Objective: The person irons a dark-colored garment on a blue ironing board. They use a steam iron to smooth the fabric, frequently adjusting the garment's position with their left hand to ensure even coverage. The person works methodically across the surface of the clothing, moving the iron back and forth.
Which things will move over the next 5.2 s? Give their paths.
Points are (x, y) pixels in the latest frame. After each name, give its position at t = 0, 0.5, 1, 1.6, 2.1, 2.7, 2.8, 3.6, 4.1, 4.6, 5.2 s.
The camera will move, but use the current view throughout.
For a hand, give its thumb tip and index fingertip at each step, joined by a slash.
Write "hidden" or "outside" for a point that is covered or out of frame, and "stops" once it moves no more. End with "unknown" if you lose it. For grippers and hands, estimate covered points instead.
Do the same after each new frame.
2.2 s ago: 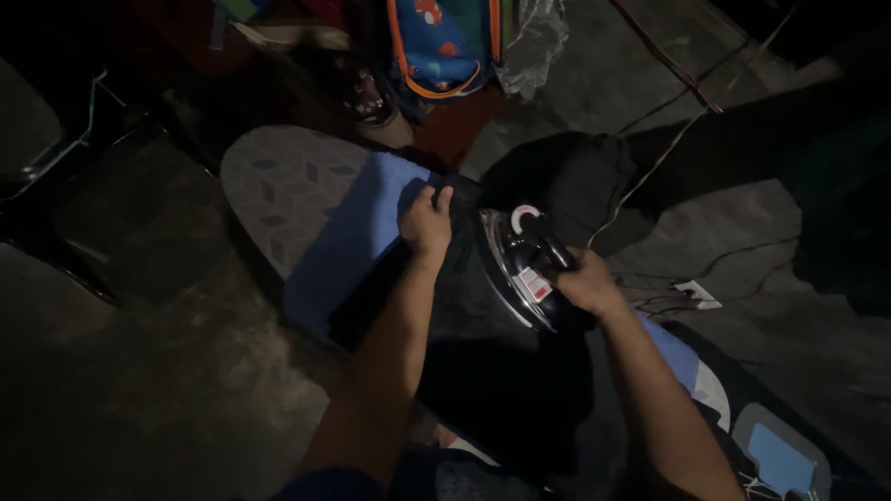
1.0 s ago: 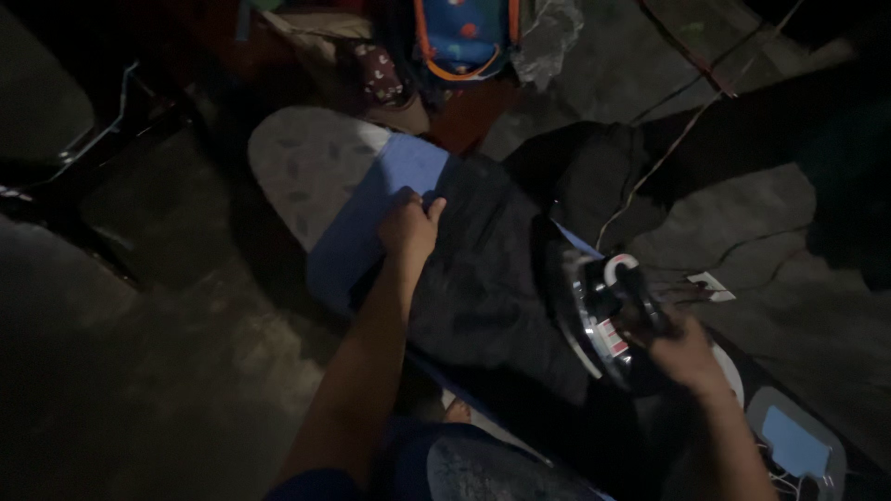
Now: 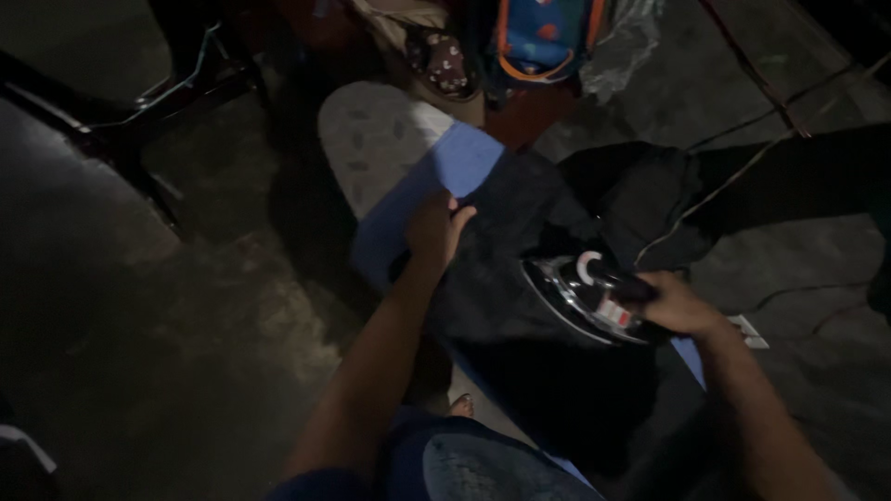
black and chrome clothes iron: (599, 298) (615, 286) (562, 273) (563, 275) (561, 275) (609, 282) (625, 302) (535, 315) (617, 308) (589, 244) (584, 308)
black trousers: (543, 334) (573, 347) (578, 351) (578, 349) (576, 351) (565, 353) (560, 349) (577, 294) (548, 314) (557, 318) (558, 264)
left hand: (473, 207)/(451, 207) (487, 270)/(490, 271) (487, 261)/(491, 261) (466, 239)/(452, 230) (469, 233)/(457, 237) (468, 240)/(464, 225) (486, 255)/(492, 245) (453, 228)/(437, 226) (468, 231)/(451, 235) (502, 215)/(485, 204) (492, 239)/(491, 215)
right hand: (618, 305)/(610, 294) (635, 293)/(627, 280) (583, 281)/(574, 269) (582, 274)/(579, 263) (576, 275)/(574, 266) (621, 280)/(632, 279) (640, 304)/(643, 299) (547, 316)/(560, 307) (631, 312)/(637, 311) (598, 244)/(606, 240) (600, 313)/(607, 305)

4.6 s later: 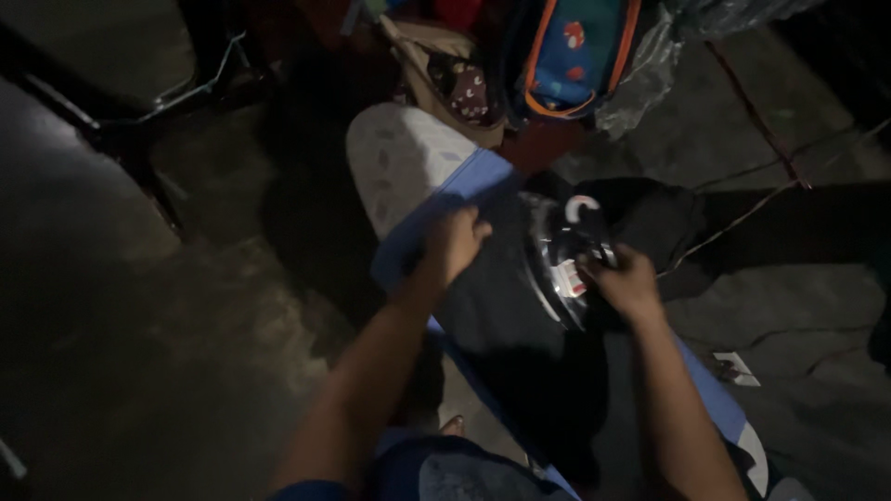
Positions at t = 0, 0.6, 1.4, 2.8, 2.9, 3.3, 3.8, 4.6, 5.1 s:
black and chrome clothes iron: (574, 259) (565, 322) (509, 325) (558, 328) (560, 310) (574, 288) (594, 311) (556, 386) (558, 350)
black trousers: (536, 327) (540, 273) (538, 277) (547, 272) (533, 270) (533, 270) (533, 270) (522, 280) (537, 277)
left hand: (491, 225)/(476, 213) (479, 248)/(480, 224) (418, 207)/(407, 193) (511, 270)/(513, 239) (506, 271)/(509, 241) (510, 287)/(511, 255) (502, 281)/(504, 248) (453, 251)/(456, 226) (477, 277)/(464, 271)
right hand: (582, 259)/(591, 257) (580, 327)/(588, 321) (514, 335)/(522, 328) (559, 323)/(562, 337) (564, 304)/(568, 318) (584, 292)/(583, 293) (602, 316)/(602, 314) (555, 394)/(559, 393) (550, 339)/(554, 345)

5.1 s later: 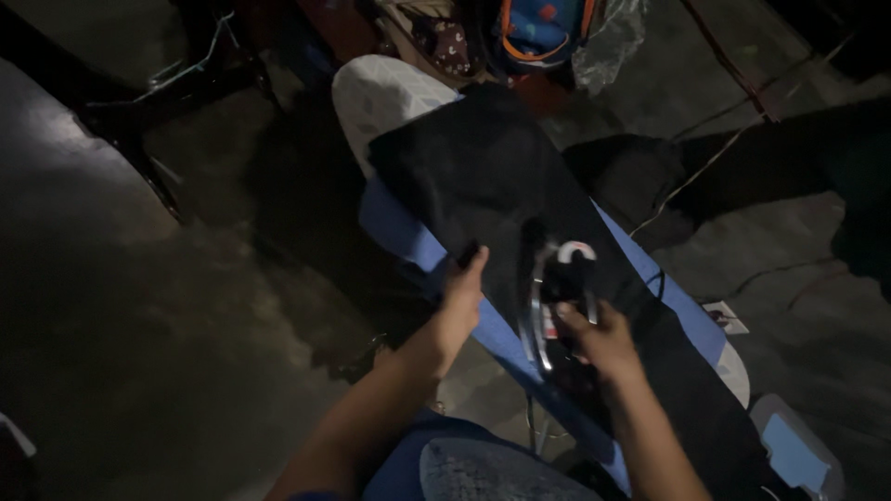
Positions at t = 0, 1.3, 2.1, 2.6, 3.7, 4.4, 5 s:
black and chrome clothes iron: (569, 315) (540, 311) (560, 346) (580, 229) (595, 323) (590, 357) (540, 314)
black trousers: (543, 244) (535, 222) (541, 231) (526, 238) (518, 231) (520, 228) (503, 202)
left hand: (481, 250)/(467, 245) (470, 231)/(456, 219) (499, 251)/(492, 239) (471, 242)/(469, 253) (469, 246)/(464, 256) (472, 215)/(464, 228) (454, 178)/(445, 179)
right hand: (560, 304)/(565, 310) (540, 297)/(541, 309) (570, 331)/(567, 343) (592, 203)/(582, 224) (597, 310)/(600, 319) (592, 353)/(595, 363) (538, 312)/(540, 312)

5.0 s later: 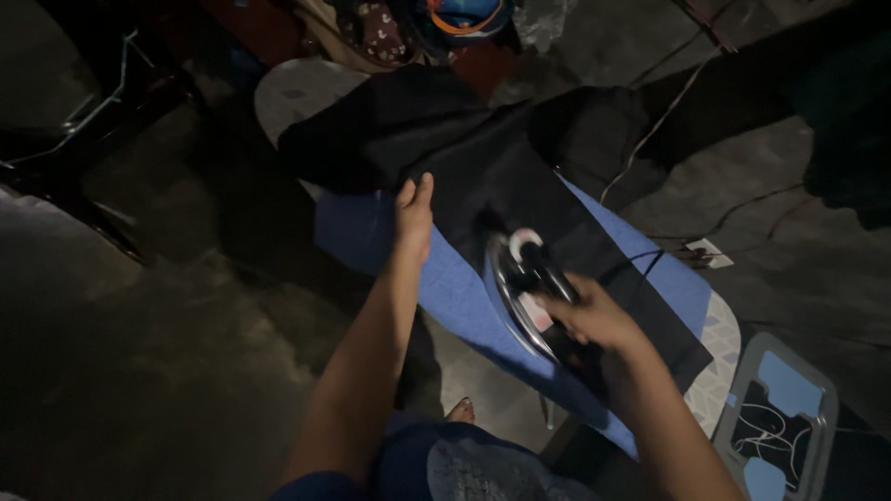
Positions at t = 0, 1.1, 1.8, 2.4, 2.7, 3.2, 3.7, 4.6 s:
black and chrome clothes iron: (539, 302) (525, 194) (588, 266) (553, 329) (593, 344) (518, 291) (595, 341) (669, 292)
black trousers: (480, 195) (467, 183) (467, 198) (463, 187) (449, 177) (438, 172) (439, 183) (454, 206)
left hand: (426, 177)/(418, 177) (461, 236)/(441, 223) (476, 266)/(460, 256) (452, 239)/(442, 237) (416, 168)/(407, 177) (419, 206)/(410, 193) (464, 239)/(458, 216) (569, 338)/(574, 323)
right hand: (537, 301)/(539, 299) (516, 172)/(523, 182) (588, 250)/(595, 262) (564, 334)/(558, 314) (610, 359)/(599, 343) (523, 289)/(525, 285) (603, 349)/(597, 339) (675, 282)/(678, 285)

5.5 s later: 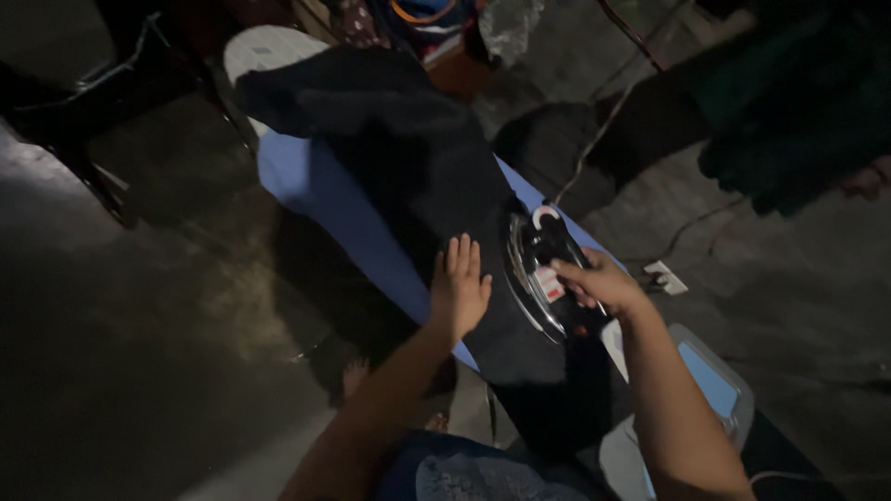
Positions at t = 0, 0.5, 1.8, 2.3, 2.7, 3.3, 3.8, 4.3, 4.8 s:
black and chrome clothes iron: (551, 274) (549, 276) (644, 394) (643, 386) (610, 342) (590, 340) (605, 367) (629, 363) (561, 319)
black trousers: (432, 195) (432, 195) (432, 206) (429, 195) (403, 162) (403, 150) (421, 162) (415, 162) (402, 171)
left hand: (488, 276)/(473, 242) (486, 286)/(478, 249) (569, 341)/(581, 334) (569, 319)/(573, 320) (518, 208)/(520, 203) (515, 292)/(522, 273) (567, 307)/(568, 291) (558, 316)/(544, 305) (407, 171)/(394, 162)
right hand: (553, 264)/(560, 272) (548, 262)/(558, 276) (647, 388)/(658, 385) (648, 378)/(654, 382) (613, 335)/(617, 340) (595, 322)/(594, 333) (618, 351)/(614, 361) (644, 350)/(637, 359) (569, 308)/(569, 313)

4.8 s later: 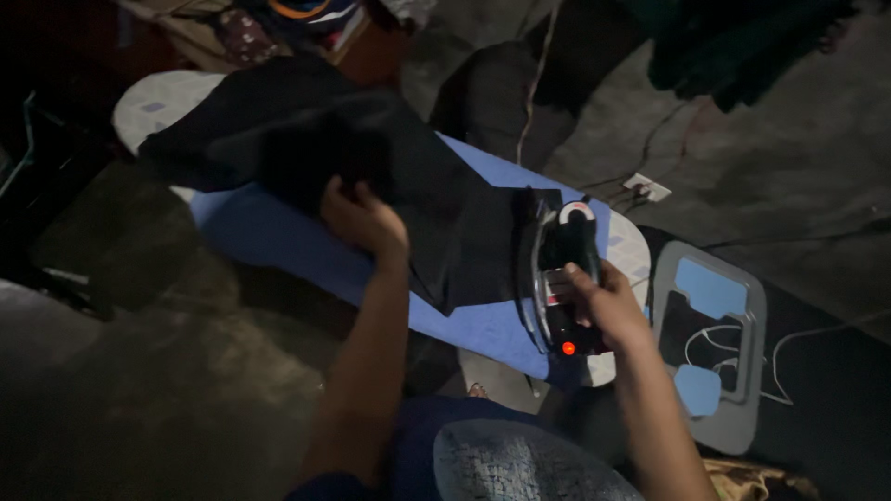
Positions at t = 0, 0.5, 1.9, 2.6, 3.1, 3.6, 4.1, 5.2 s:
black and chrome clothes iron: (565, 278) (617, 275) (588, 297) (580, 291) (619, 322) (640, 278) (620, 284) (577, 259)
left hand: (367, 182)/(351, 177) (530, 297)/(530, 262) (514, 199)/(511, 197) (509, 187)/(511, 175) (552, 254)/(552, 227) (554, 257)/(554, 229) (558, 250)/(561, 227) (386, 145)/(392, 147)
right hand: (570, 266)/(570, 269) (618, 256)/(625, 260) (583, 299)/(584, 302) (580, 285)/(582, 291) (617, 318)/(619, 323) (636, 264)/(637, 277) (618, 268)/(618, 274) (378, 233)/(427, 162)

